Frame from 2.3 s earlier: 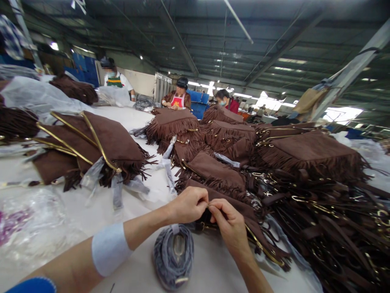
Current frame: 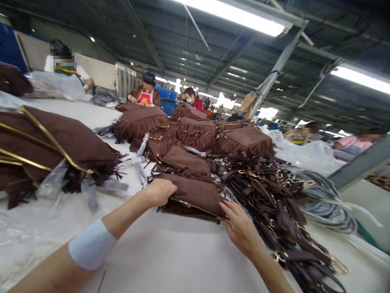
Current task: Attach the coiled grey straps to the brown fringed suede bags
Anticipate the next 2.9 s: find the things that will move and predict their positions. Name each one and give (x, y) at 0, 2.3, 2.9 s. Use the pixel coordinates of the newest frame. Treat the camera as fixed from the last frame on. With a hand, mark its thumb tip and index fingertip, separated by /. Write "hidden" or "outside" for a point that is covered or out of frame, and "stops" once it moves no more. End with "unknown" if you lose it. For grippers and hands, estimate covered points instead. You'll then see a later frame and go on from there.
brown fringed suede bag: (192, 196) (185, 166) (194, 164)
left hand: (163, 196)/(171, 198) (50, 115)/(46, 105) (177, 167)/(182, 163)
right hand: (228, 220)/(217, 207) (189, 206)/(186, 205) (185, 204)/(181, 207)

